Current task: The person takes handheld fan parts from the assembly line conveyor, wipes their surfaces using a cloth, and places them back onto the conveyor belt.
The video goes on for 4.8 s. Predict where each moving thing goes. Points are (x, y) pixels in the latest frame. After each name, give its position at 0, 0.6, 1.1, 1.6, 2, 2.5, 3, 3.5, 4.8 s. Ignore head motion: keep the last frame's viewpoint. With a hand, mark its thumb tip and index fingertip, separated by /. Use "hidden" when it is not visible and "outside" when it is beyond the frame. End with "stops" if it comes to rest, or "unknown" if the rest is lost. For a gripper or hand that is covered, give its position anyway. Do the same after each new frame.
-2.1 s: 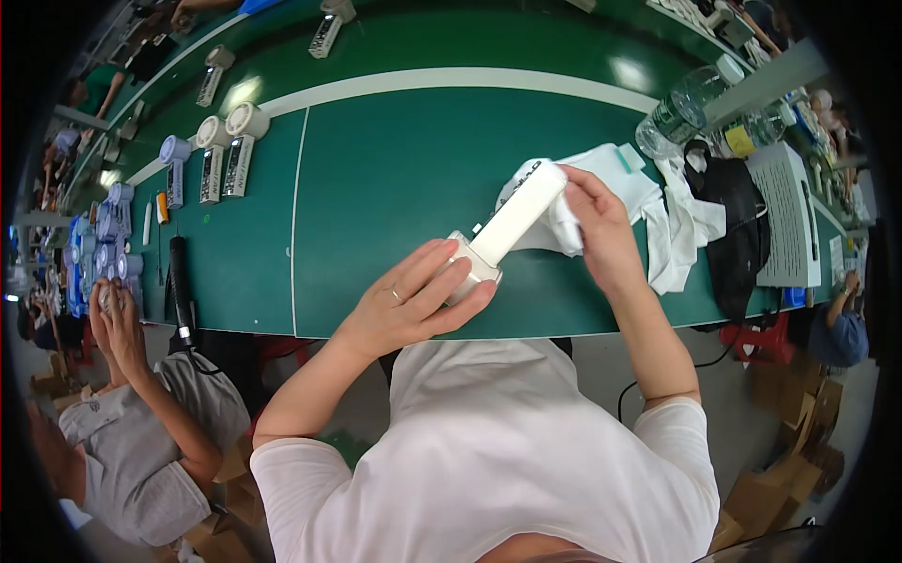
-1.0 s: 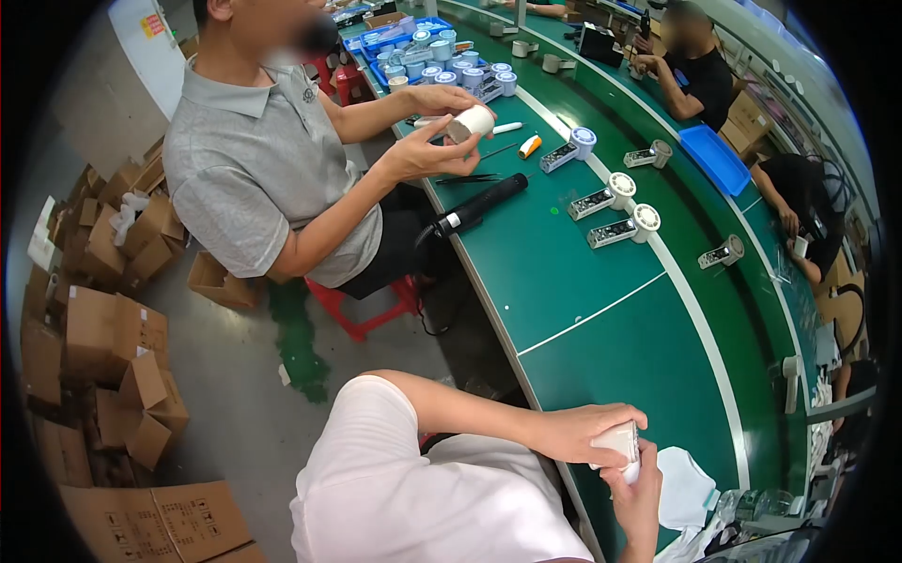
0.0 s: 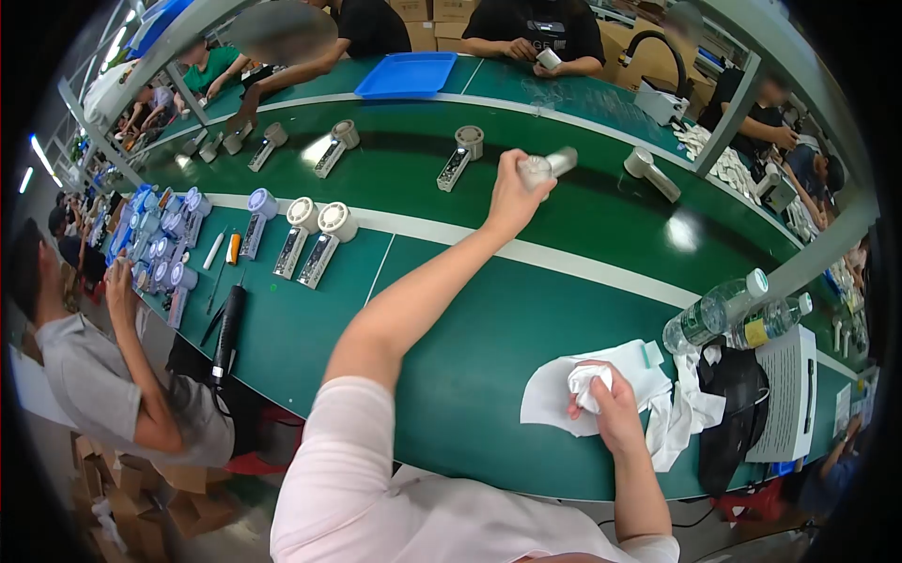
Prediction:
white wiping cloth: (589, 384) (590, 388) (589, 361) (564, 403) (559, 419) (552, 437) (634, 412) (549, 404) (605, 366)
cream handheld fan: (544, 167) (568, 183) stops
cream handheld fan: (459, 155) (485, 157) (586, 326) (529, 407) (525, 421) (526, 427) (545, 442) (527, 429) (559, 383)
left hand: (552, 181)/(523, 156) (477, 185)/(461, 173) (555, 376)/(554, 338) (507, 381)/(519, 379) (499, 409)/(506, 395) (505, 435)/(502, 401) (505, 472)/(522, 483) (514, 455)/(529, 430) (505, 403)/(533, 422)
right hand: (593, 377)/(579, 369) (602, 371)/(581, 361) (562, 348)/(564, 322) (549, 422)/(555, 386) (531, 440)/(524, 410) (576, 429)/(570, 402) (656, 401)/(651, 388) (551, 430)/(542, 408) (624, 345)/(593, 323)

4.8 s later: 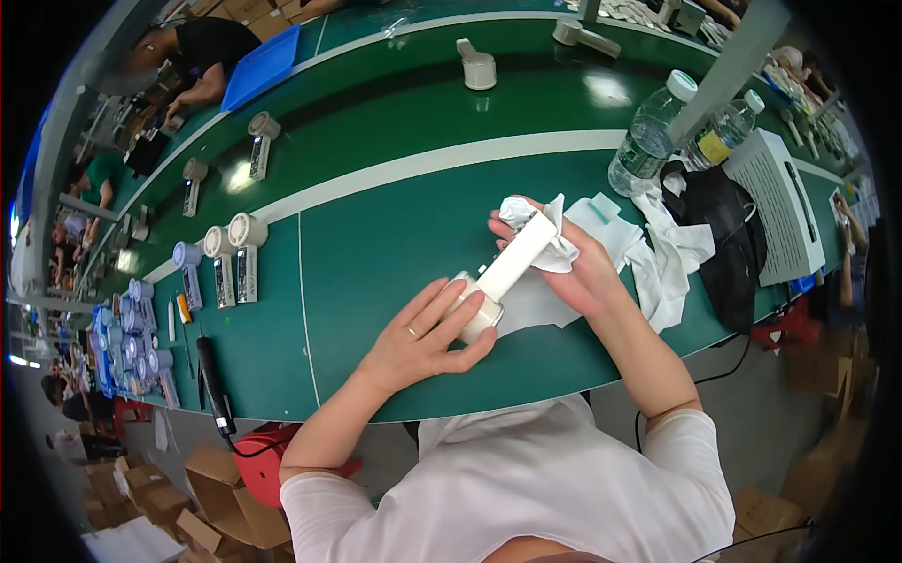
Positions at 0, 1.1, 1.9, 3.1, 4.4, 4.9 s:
white wiping cloth: (547, 236) (540, 239) (516, 251) (477, 306) (558, 266) (536, 322)
cream handheld fan: (502, 276) (504, 234) (420, 73) stops
cream handheld fan: (261, 144) (261, 144) (277, 126) (450, 296) (503, 290) (542, 343)
left hand: (460, 320)/(491, 329) (467, 279)/(483, 242) (290, 150)/(270, 152) (427, 248)/(439, 225) (502, 305)/(482, 265) (503, 364)/(530, 367)
right hand: (556, 206)/(513, 199) (552, 209)/(518, 213) (524, 235)/(506, 218) (467, 308)/(456, 287) (574, 297)/(555, 258) (551, 356)/(531, 332)

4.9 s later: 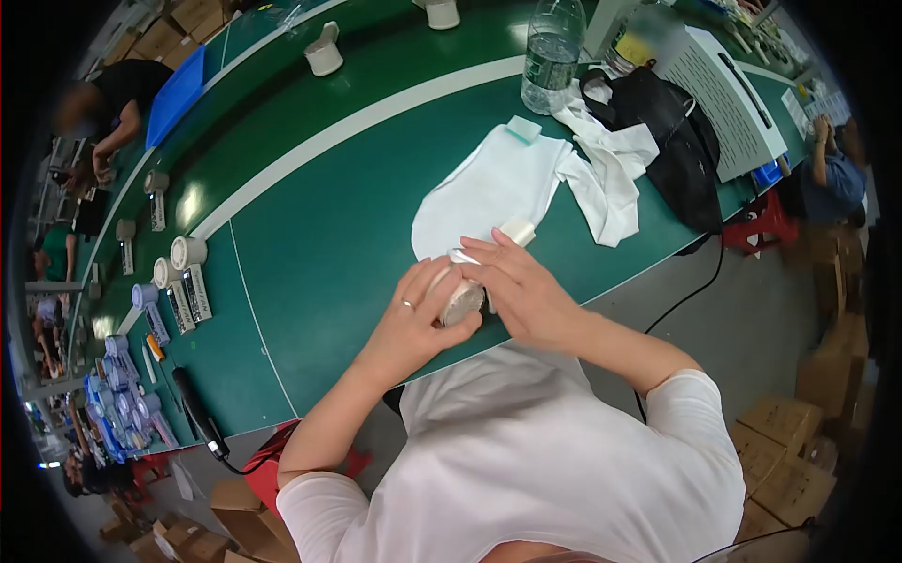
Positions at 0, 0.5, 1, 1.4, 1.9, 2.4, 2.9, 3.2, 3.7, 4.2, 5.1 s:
white wiping cloth: (467, 259) (544, 193) (449, 275) (451, 314) (441, 298) (398, 202) (444, 187) (444, 199) (450, 202) stops
cream handheld fan: (476, 279) (464, 271) (427, 298) (414, 328) (412, 309) (348, 242) (292, 224) (296, 183) (259, 95) (286, 79) (286, 79)
cream handheld fan: (155, 198) (155, 198) (155, 198) (155, 198) (155, 198) (155, 198) (155, 198) (155, 198) (155, 198) (178, 146) (404, 243)
left hand: (448, 313)/(472, 308) (429, 309)/(465, 323) (414, 329)/(432, 332) (419, 355)/(399, 304) (411, 331)/(394, 282) (285, 257)/(285, 230) (236, 252)/(235, 232) (269, 189)/(257, 178) (244, 92)/(237, 92) (207, 150)/(199, 165) (387, 236)/(368, 183)
right hand: (494, 292)/(461, 270) (561, 188)/(540, 165) (482, 280)/(437, 253) (435, 356)/(427, 321) (423, 354)/(415, 299) (403, 241)/(385, 195) (466, 177)/(438, 154) (462, 187)/(435, 166) (463, 184)/(440, 172) (458, 185)/(440, 181) (468, 247)/(434, 206)

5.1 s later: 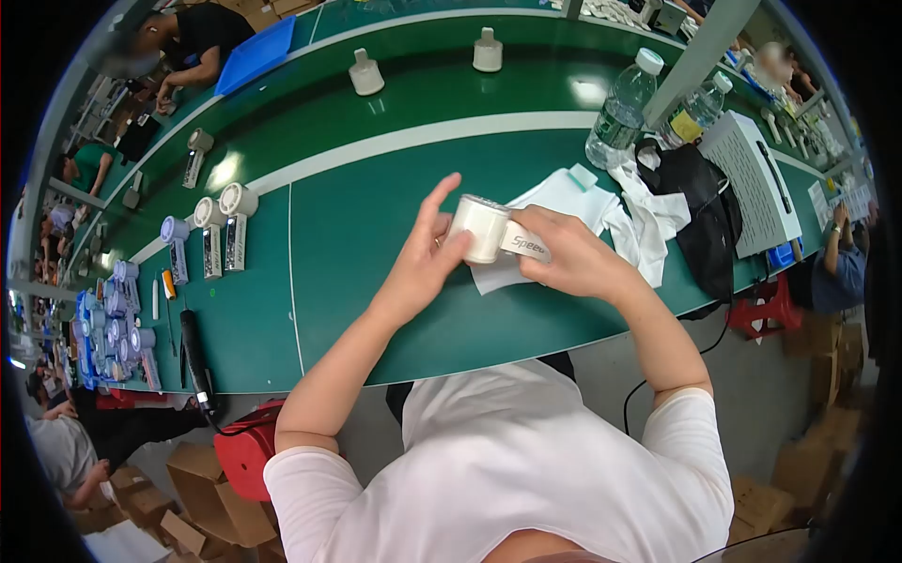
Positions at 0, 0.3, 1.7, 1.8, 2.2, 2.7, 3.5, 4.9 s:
white wiping cloth: (524, 220) (506, 242) (536, 251) (542, 238) (515, 272) (524, 209) (509, 229) (508, 238)
cream handheld fan: (498, 234) (482, 267) (508, 297) (508, 286) (483, 257) (464, 233) (482, 219) (359, 66)
left hand: (469, 230)/(456, 183) (465, 267)/(451, 250) (470, 333)/(508, 334) (469, 334)/(503, 323) (455, 257)/(448, 215) (427, 235)/(418, 208) (455, 277)/(483, 280) (377, 83)/(342, 68)
right hand: (528, 260)/(507, 218) (519, 291)/(506, 241) (539, 301)/(506, 277) (556, 267)/(526, 241) (499, 290)/(489, 275) (518, 188)/(512, 216) (513, 213)/(480, 211) (515, 197)/(487, 213)

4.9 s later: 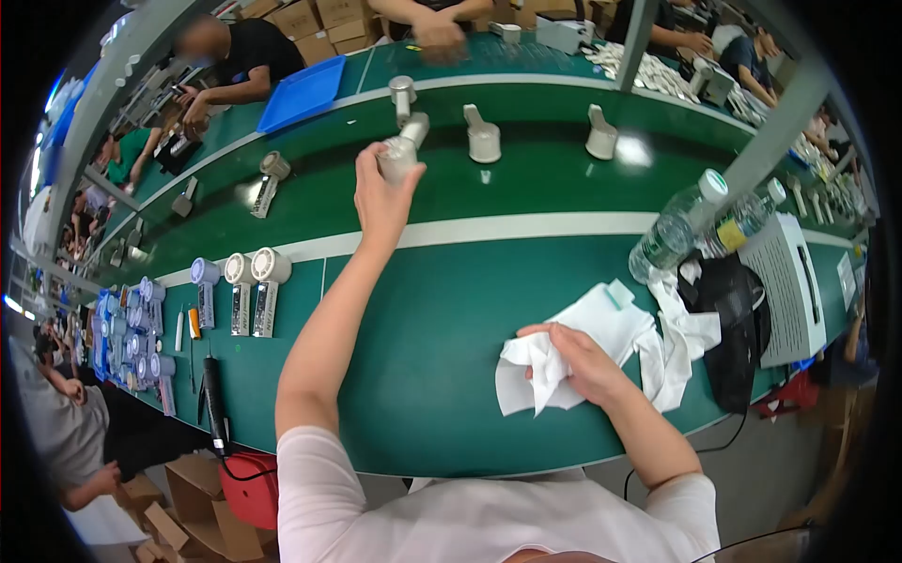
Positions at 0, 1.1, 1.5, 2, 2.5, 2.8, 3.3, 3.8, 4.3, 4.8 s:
white wiping cloth: (537, 366) (536, 338) (537, 332) (498, 348) (535, 370) (574, 358) (547, 379) (581, 383) (565, 379) (541, 360)
cream handheld fan: (403, 149) (146, 400) hidden hidden hidden hidden hidden hidden hidden hidden
cream handheld fan: (266, 287) (268, 282) (269, 280) (470, 335) (510, 369) (509, 385) (519, 403) (526, 426) (515, 418) (500, 390)
left hand: (421, 171)/(385, 149) (221, 546)/(227, 530) (287, 259)/(263, 237) (482, 310)/(450, 266) (517, 381)/(500, 338) (503, 394)/(485, 367) (518, 435)/(502, 397) (501, 444)/(530, 452) (488, 439)/(508, 455) (466, 414)/(491, 433)
right hand: (551, 326)/(521, 335) (553, 334)/(527, 318) (562, 319)/(532, 313) (474, 355)/(475, 312) (547, 391)/(534, 359) (554, 404)/(553, 366) (558, 418)/(543, 386) (582, 414)/(553, 394) (587, 377)/(572, 357) (572, 345)/(555, 321)

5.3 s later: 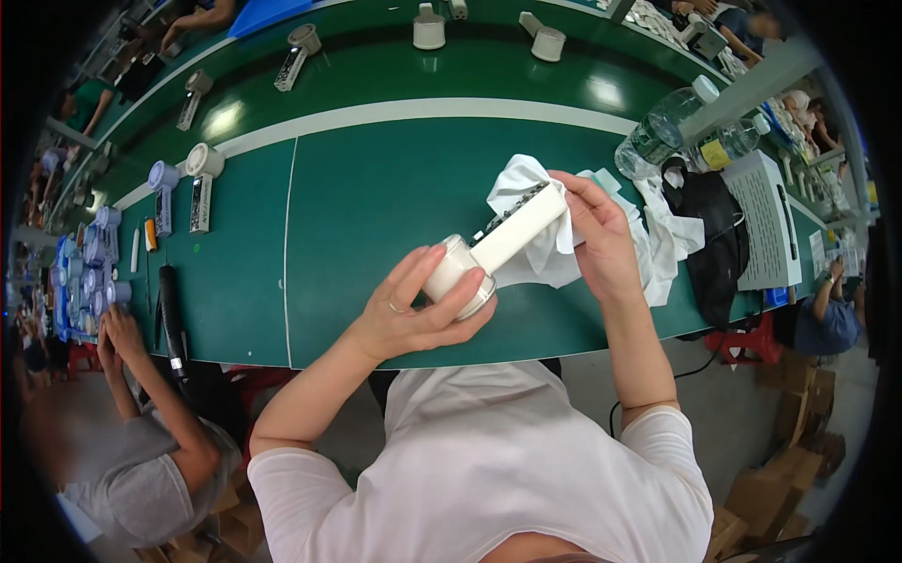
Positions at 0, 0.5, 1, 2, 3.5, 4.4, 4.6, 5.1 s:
white wiping cloth: (533, 211) (541, 212) (533, 203) (526, 204) (519, 213) (510, 211) (486, 238) (518, 261)
cream handheld fan: (492, 252) (523, 265) (533, 257) (531, 271) (523, 275) (481, 282) (472, 264) (477, 260)
left hand: (455, 283)/(491, 299) (497, 316)/(528, 320) (503, 313)/(544, 309) (541, 326)/(527, 251) (536, 328)/(513, 254) (465, 295)/(461, 252) (423, 260)/(459, 243) (443, 236)/(457, 213)
right hand: (569, 194)/(549, 174) (575, 209)/(559, 193) (580, 212)/(563, 187) (565, 218)/(553, 190) (541, 222)/(544, 200) (541, 270)/(512, 238) (521, 285)/(491, 254) (496, 288)/(505, 251)

